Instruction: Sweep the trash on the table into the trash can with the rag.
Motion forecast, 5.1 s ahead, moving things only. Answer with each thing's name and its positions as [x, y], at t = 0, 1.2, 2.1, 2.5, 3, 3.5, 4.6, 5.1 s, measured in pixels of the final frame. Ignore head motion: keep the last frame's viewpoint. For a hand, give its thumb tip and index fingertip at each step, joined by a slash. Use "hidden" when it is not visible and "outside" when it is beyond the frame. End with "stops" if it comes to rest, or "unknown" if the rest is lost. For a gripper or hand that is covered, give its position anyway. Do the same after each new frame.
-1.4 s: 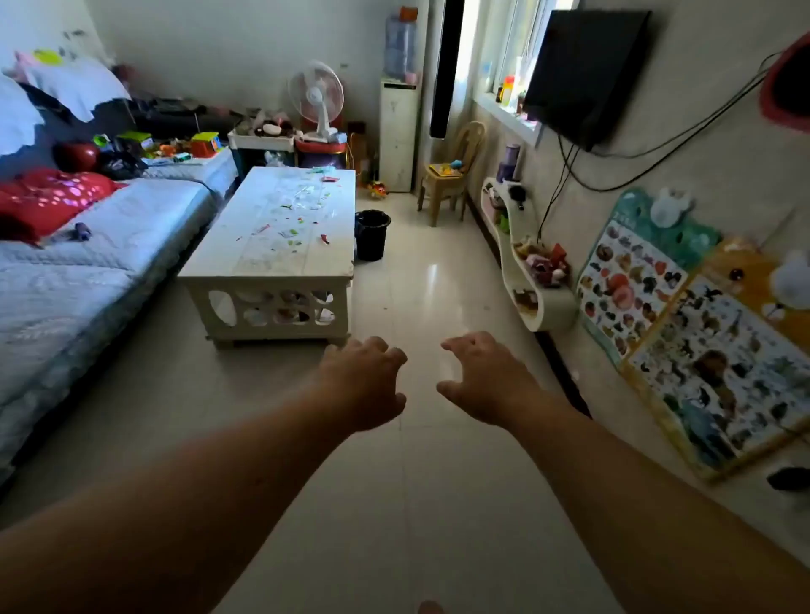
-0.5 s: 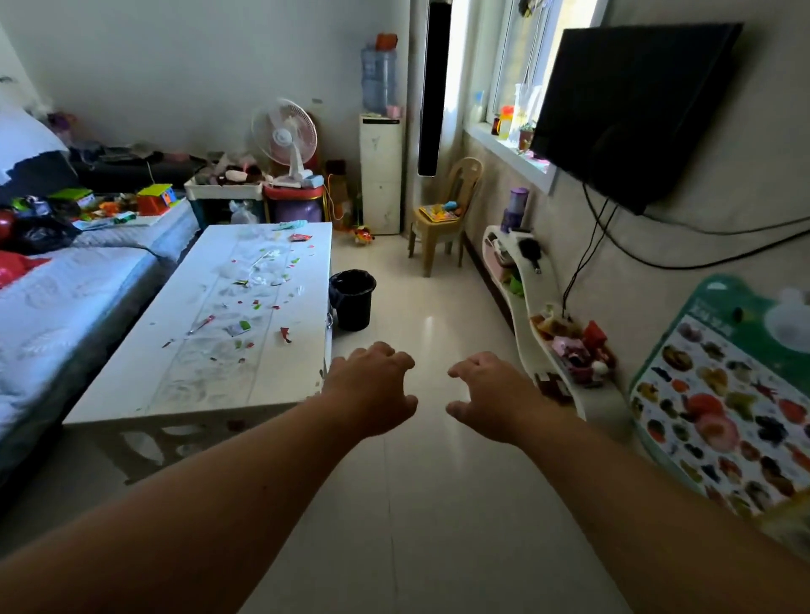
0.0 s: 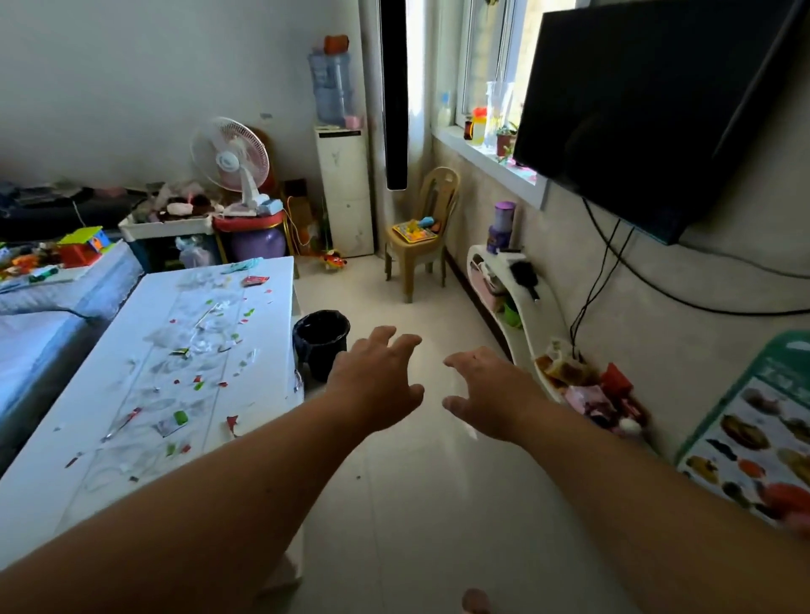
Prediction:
black trash can: [320, 342] [320, 342] [320, 342] [320, 342] [320, 342] [320, 342] [327, 343] [332, 307]
left hand: [424, 385]/[416, 331] [376, 182]/[373, 174] [316, 182]/[303, 182] [276, 189]/[262, 190] [250, 205]/[238, 213] [286, 246]/[279, 257] [346, 325]/[351, 332] [340, 284]/[347, 292]
right hand: [440, 396]/[443, 354] [387, 190]/[385, 183] [325, 182]/[312, 179] [284, 187]/[270, 187] [254, 206]/[238, 208] [277, 238]/[267, 246] [291, 284]/[286, 292] [293, 273]/[280, 279]

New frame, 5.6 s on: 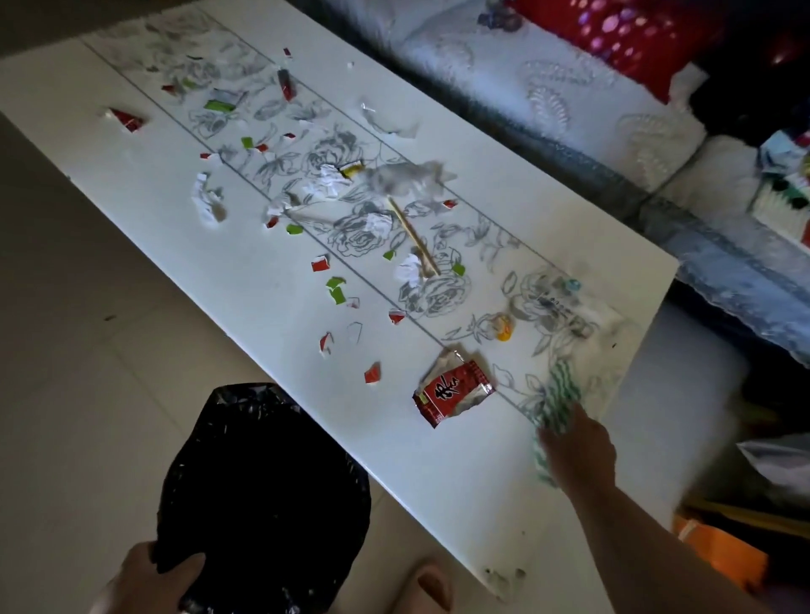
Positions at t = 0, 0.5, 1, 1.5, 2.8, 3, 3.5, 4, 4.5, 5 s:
black trash can: [266, 500] [281, 501] [271, 489] [257, 477] [289, 497] [292, 495] [302, 488] [307, 485] [309, 492] [298, 490]
green and white striped rag: [554, 411] [509, 378] [370, 387] [319, 430] [593, 299] [535, 304] [429, 360] [493, 347] [365, 430] [435, 366]
red snack packet: [453, 387] [453, 387] [319, 390] hidden hidden hidden hidden hidden hidden hidden
clear printed plastic packet: [563, 308] [563, 308] [563, 308] [563, 308] [550, 280] [494, 312] [381, 393] [367, 388] [270, 407] [255, 401]
orange jelly cup: [502, 327] [502, 327] [502, 327] [502, 327] [502, 327] [502, 327] [398, 423] [385, 424] [351, 468] hidden
left hand: [199, 561]/[180, 576] [220, 547]/[197, 547] [199, 538]/[174, 545] [179, 530]/[158, 534] [286, 536]/[267, 549] [293, 531]/[274, 541] [293, 531]/[286, 535] [296, 530]/[286, 537] [272, 542]/[259, 547] [239, 542]/[220, 538]
right hand: [543, 433]/[573, 413] [506, 400]/[512, 388] [384, 402]/[368, 373] [341, 447]/[315, 417] [593, 309]/[584, 304] [540, 309]/[524, 294] [438, 366]/[419, 345] [496, 358]/[491, 340] [376, 444]/[355, 413] [435, 372]/[434, 353]

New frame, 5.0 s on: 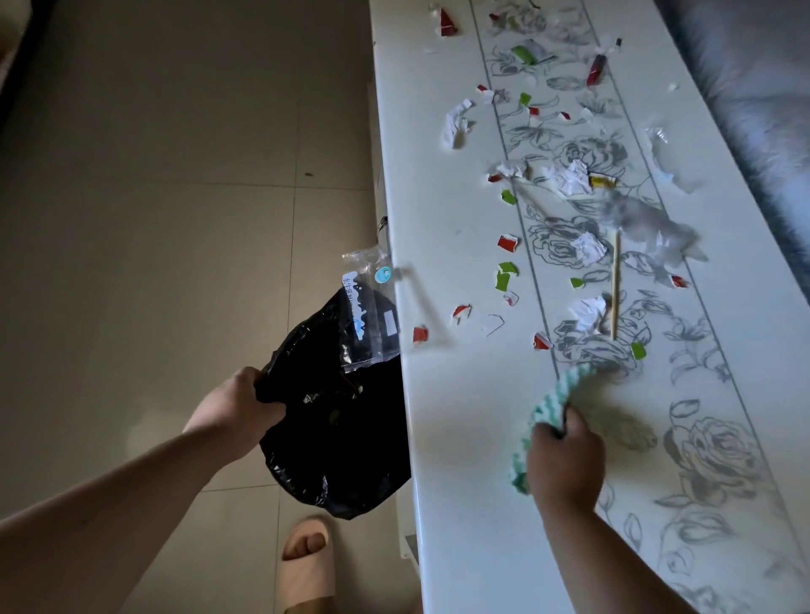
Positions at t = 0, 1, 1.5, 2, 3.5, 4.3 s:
black trash can: [337, 408] [334, 395] [322, 381] [319, 359] [328, 260] [325, 212]
green and white striped rag: [547, 418] [442, 348] [602, 367] [468, 319] [520, 285] [461, 253]
left hand: [277, 405]/[267, 389] [272, 397]/[262, 380] [260, 391]/[249, 376] [261, 371]/[245, 354] [278, 275]/[273, 264] [281, 222]/[270, 223]
right hand: [545, 424]/[552, 404] [459, 386]/[438, 339] [597, 381]/[604, 369] [480, 332]/[475, 295] [521, 292]/[536, 276] [470, 267]/[474, 233]

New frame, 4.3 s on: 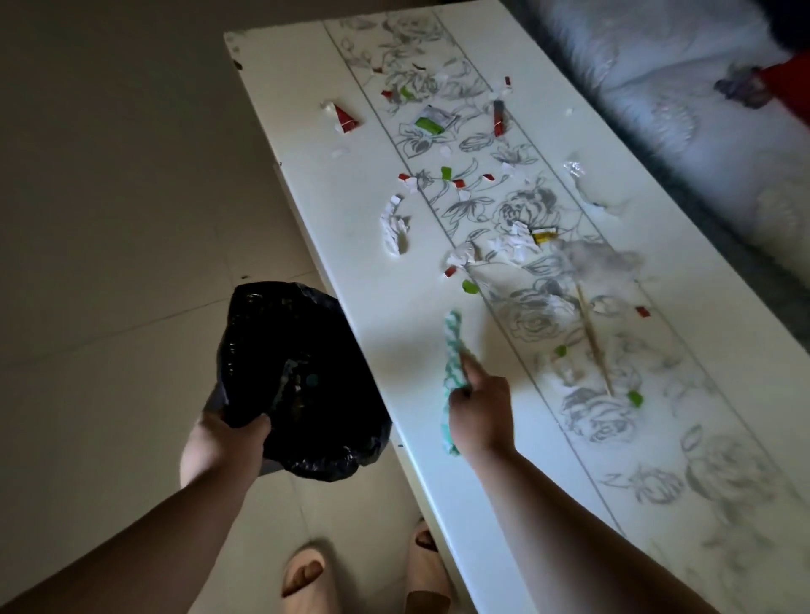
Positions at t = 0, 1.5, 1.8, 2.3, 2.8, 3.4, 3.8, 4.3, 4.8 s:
black trash can: [301, 380] [299, 370] [297, 367] [285, 347] [282, 331] [287, 338] [272, 329] [273, 304] [270, 295]
green and white striped rag: [453, 377] [443, 343] [395, 341] [480, 352] [533, 315] [404, 314] [333, 347] [536, 328] [492, 259]
wooden stick: [595, 339] [454, 309] [448, 309] [442, 313] [442, 313] [335, 319] [310, 322] [279, 325] [279, 325]
crumpled white tissue: [514, 244] [514, 244] [514, 244] [514, 244] [514, 244] [514, 244] [514, 244] [514, 244] [486, 213]
small white paper wad: hidden [416, 358] [367, 366] hidden hidden hidden hidden hidden hidden
left hand: [262, 419]/[248, 416] [276, 420]/[265, 415] [270, 416]/[259, 414] [250, 388]/[239, 389] [251, 377]/[242, 381] [259, 386]/[238, 378] [251, 377]/[241, 378] [245, 349]/[242, 355] [236, 337]/[227, 338]
right hand: [468, 392]/[457, 350] [444, 353]/[449, 324] [394, 364]/[401, 330] [489, 365]/[481, 339] [543, 320]/[536, 308] [414, 329]/[406, 303] [345, 350]/[328, 331] [547, 327]/[543, 323] [499, 271]/[497, 256]

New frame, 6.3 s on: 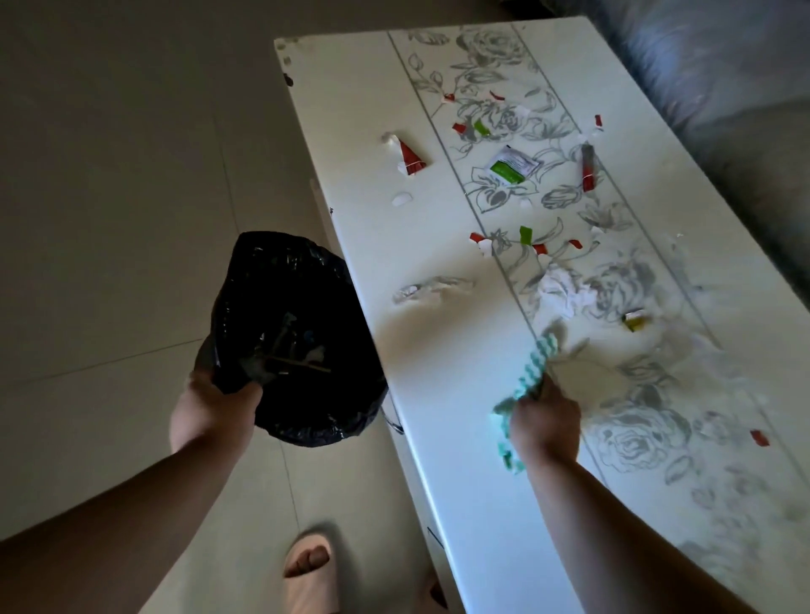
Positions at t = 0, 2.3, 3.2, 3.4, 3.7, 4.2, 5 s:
black trash can: [297, 339] [290, 313] [290, 315] [286, 316] [278, 316] [282, 305] [274, 287]
green and white striped rag: [525, 392] [599, 313] [478, 329] [423, 325] [344, 327] [542, 324] [364, 255]
crumpled white tissue: [564, 291] [525, 280] [458, 262] [431, 244] [425, 239] [425, 239] [331, 234]
yellow candy wrapper: [635, 322] hidden [470, 295] [412, 269] [375, 245] stops
translucent plastic film: hidden [551, 304] [423, 277] [350, 294] hidden hidden hidden
left hand: [248, 386]/[227, 360] [278, 358]/[247, 359] [262, 366]/[244, 365] [261, 365]/[243, 365] [264, 365]/[243, 363] [252, 346]/[233, 350] [233, 319]/[211, 306]
right hand: [532, 401]/[531, 376] [607, 317]/[591, 304] [486, 333]/[480, 318] [431, 345]/[422, 320] [357, 339]/[345, 321] [549, 334]/[542, 330] [384, 265]/[367, 238]

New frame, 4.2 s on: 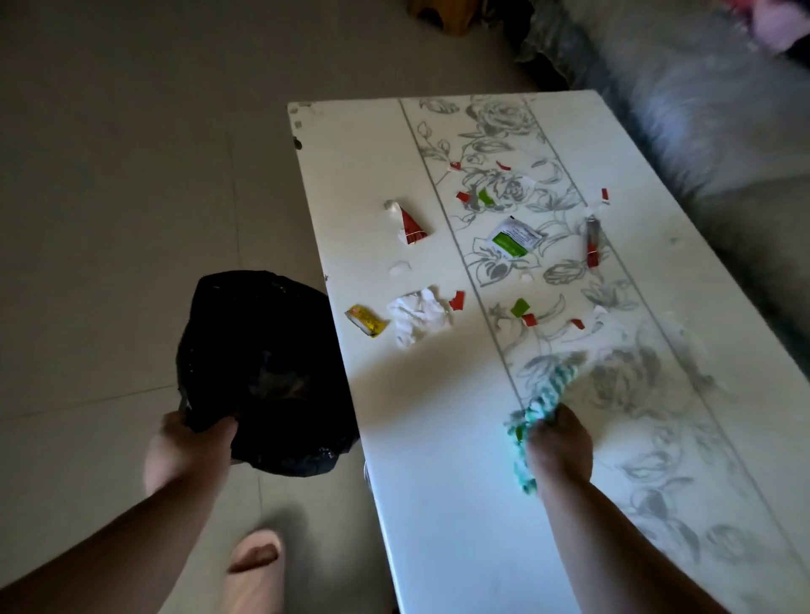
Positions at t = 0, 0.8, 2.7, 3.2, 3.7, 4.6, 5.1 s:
black trash can: [266, 373] [259, 356] hidden hidden [259, 288] [244, 273] [263, 249]
green and white striped rag: [538, 411] [355, 327] [684, 475] [657, 336] [510, 299] [301, 257] [448, 269]
crumpled white tissue: [419, 315] [322, 305] hidden hidden hidden hidden hidden
left hand: [227, 420]/[209, 421] [210, 392]/[191, 373] unknown
right hand: [544, 426]/[538, 417] [374, 341]/[360, 308] [685, 482]/[689, 480] [672, 336]/[661, 317] [521, 303]/[517, 272] [313, 263]/[303, 239] [449, 278]/[457, 264]

